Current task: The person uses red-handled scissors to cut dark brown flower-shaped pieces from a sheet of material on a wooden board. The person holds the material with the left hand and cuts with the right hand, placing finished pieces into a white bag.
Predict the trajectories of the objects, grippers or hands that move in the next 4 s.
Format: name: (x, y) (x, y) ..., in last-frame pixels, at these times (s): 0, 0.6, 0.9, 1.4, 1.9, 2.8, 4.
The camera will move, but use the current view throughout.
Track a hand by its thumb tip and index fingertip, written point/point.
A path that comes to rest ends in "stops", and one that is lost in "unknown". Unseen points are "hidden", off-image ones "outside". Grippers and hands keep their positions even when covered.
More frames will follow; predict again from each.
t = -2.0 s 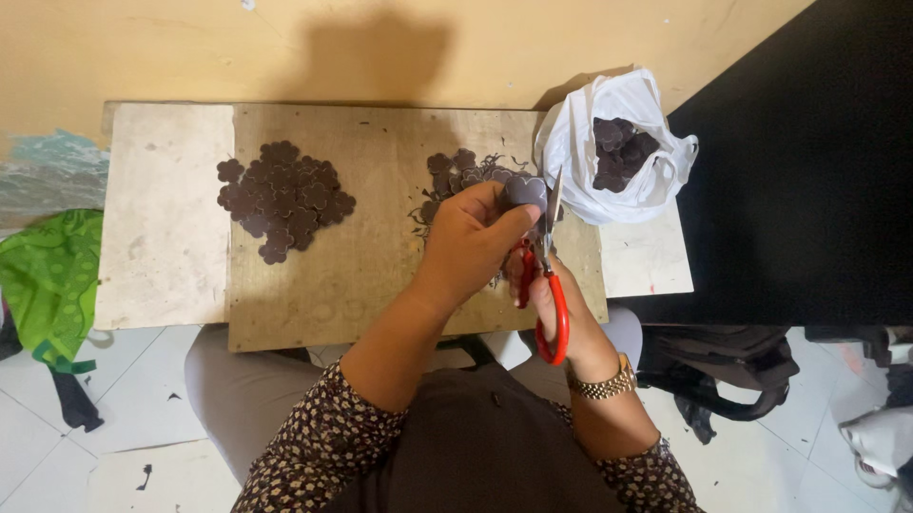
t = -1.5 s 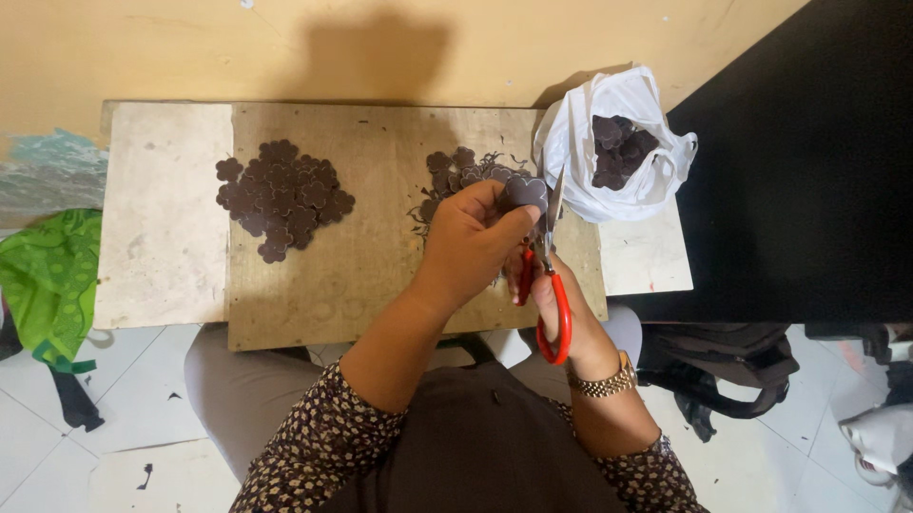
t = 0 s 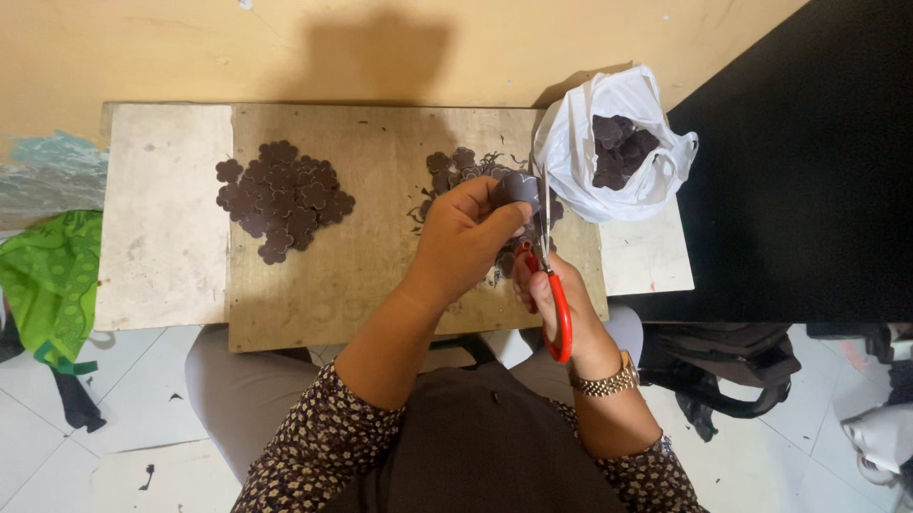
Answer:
left hand: (522, 208)/(523, 208) (519, 205)/(517, 209) (517, 203)/(512, 211) (519, 214)/(520, 214) (519, 212)/(520, 214) (517, 214)/(515, 220) (524, 220)/(521, 230)
right hand: (542, 276)/(528, 289) (538, 281)/(526, 292) (534, 282)/(527, 293) (540, 288)/(522, 290) (542, 286)/(530, 295) (542, 291)/(523, 294) (541, 296)/(509, 280)

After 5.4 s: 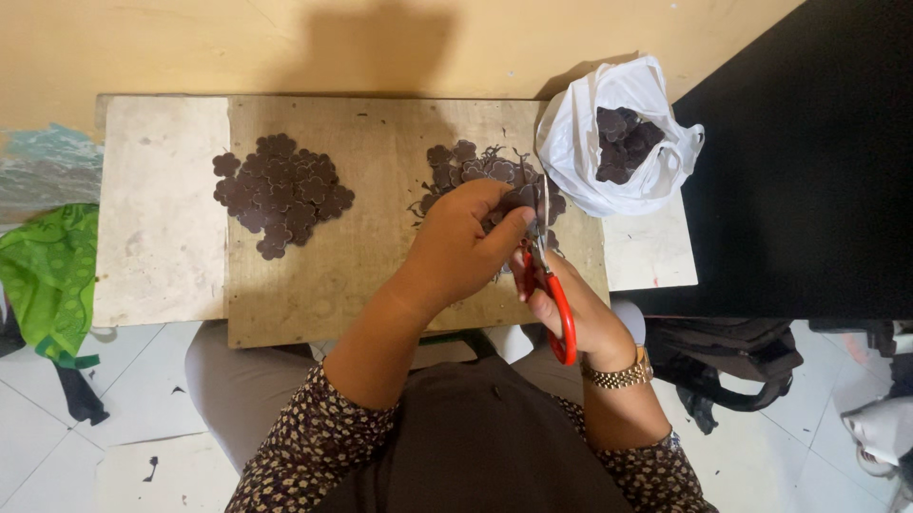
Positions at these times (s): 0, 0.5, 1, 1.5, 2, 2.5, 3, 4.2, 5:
dark brown flower-shaped piece: (522, 201) (521, 200) (523, 201) (530, 208) (537, 214) (534, 217) (535, 214) (523, 213) (522, 211)
left hand: (525, 214)/(519, 209) (527, 211)/(524, 215) (526, 214)/(521, 225) (535, 223)/(527, 243) (543, 229)/(536, 227) (538, 226)/(533, 222) (536, 222)/(525, 224) (524, 208)/(520, 208) (522, 209)/(517, 208)
right hand: (540, 301)/(517, 280) (549, 291)/(515, 280) (549, 304)/(514, 277) (560, 311)/(506, 268) (563, 303)/(511, 261) (557, 304)/(513, 274) (551, 282)/(513, 267) (544, 278)/(512, 258) (541, 273)/(514, 268)

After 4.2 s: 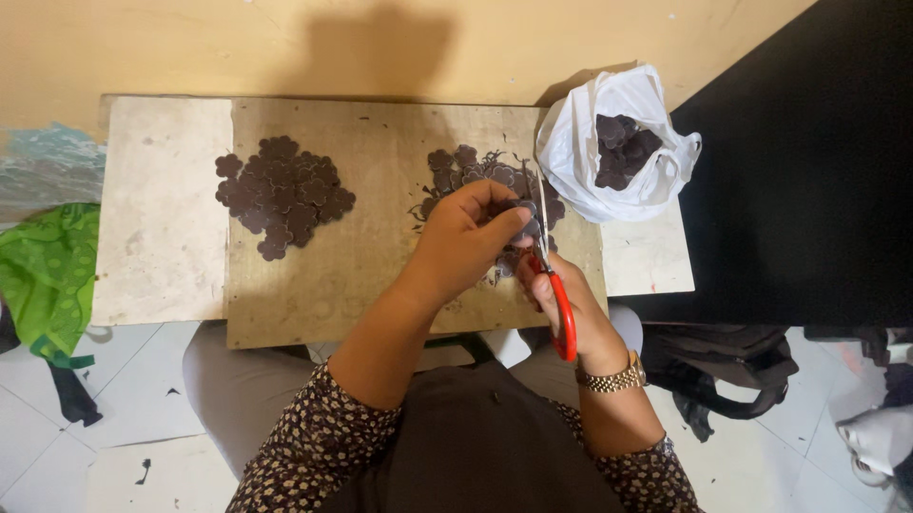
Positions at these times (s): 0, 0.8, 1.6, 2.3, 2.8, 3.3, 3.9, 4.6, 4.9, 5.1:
dark brown flower-shaped piece: (524, 217) (522, 215) (515, 213) (507, 204) (512, 206) (511, 204) (523, 198) stops
left hand: (524, 212)/(520, 212) (522, 213)/(517, 212) (524, 206)/(518, 203) (514, 207)/(509, 202) (517, 213)/(510, 197) (516, 212)/(509, 195) (520, 208)/(515, 194) stops
right hand: (544, 281)/(511, 262) (540, 276)/(513, 272) (534, 276)/(526, 290) (524, 277)/(522, 292) (538, 279)/(526, 294) (536, 276)/(526, 294) (546, 286)/(519, 286) (544, 279)/(520, 281) (540, 282)/(515, 283) (540, 286)/(510, 277)

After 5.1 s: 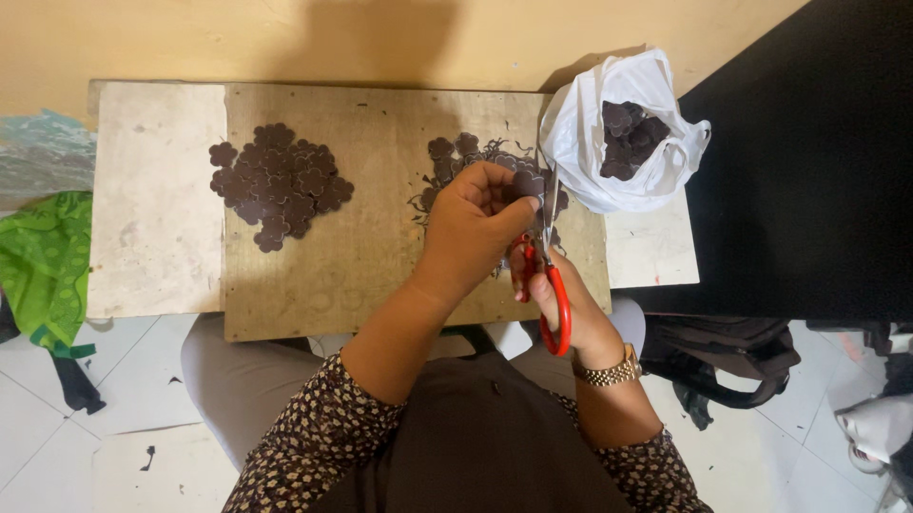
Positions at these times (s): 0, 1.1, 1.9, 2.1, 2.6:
red-handled scissors: (546, 258) (547, 261) (572, 255) (566, 262) (556, 269)
dark brown flower-shaped piece: (528, 188) (523, 194) (576, 181) (560, 188) (544, 200)
left hand: (531, 203)/(524, 187) (524, 208)/(516, 186) (536, 214)/(543, 201) (550, 206)/(547, 198) (542, 208)/(531, 216)
right hand: (543, 281)/(511, 271) (541, 279)/(533, 289) (573, 273)/(544, 279) (562, 278)/(534, 280) (552, 288)/(525, 280)

